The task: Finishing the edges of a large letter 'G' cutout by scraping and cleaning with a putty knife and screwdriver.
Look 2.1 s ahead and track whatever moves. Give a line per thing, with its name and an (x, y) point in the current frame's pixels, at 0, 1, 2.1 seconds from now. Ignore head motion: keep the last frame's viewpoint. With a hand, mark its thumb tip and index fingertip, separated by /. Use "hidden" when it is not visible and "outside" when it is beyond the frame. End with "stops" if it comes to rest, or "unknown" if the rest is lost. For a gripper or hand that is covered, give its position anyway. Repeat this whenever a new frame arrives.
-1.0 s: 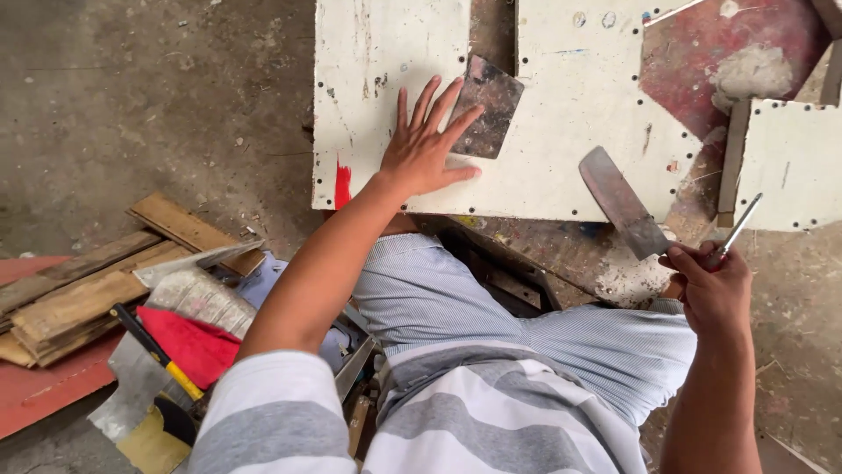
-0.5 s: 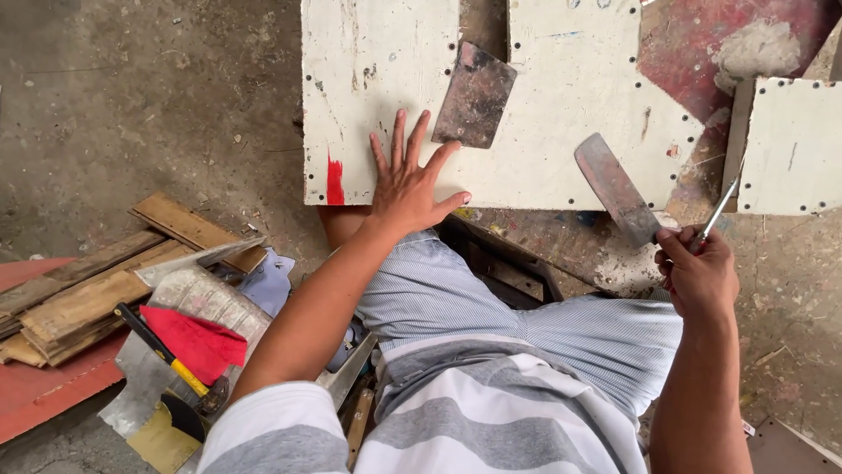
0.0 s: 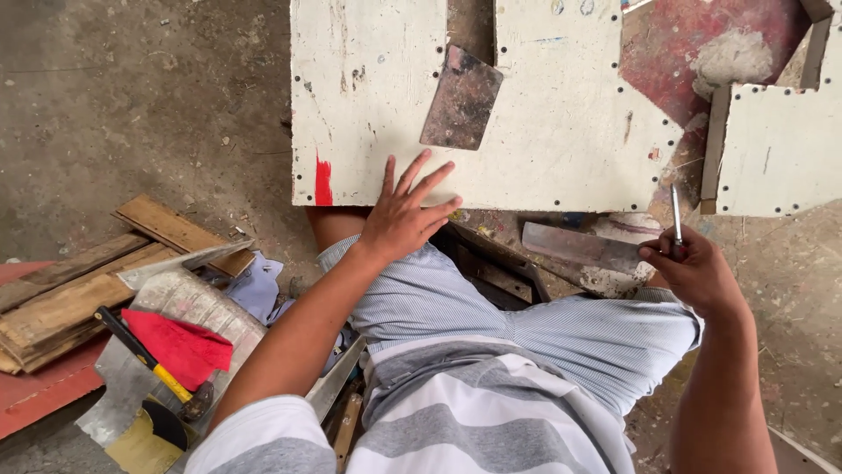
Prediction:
screwdriver with red handle: (678, 230) (647, 232) (495, 213)
left hand: (449, 220)/(461, 203) (452, 200)/(449, 209) (459, 207)/(432, 184)
right hand: (645, 254)/(665, 259) (628, 252)/(650, 253) (514, 219)/(501, 211)

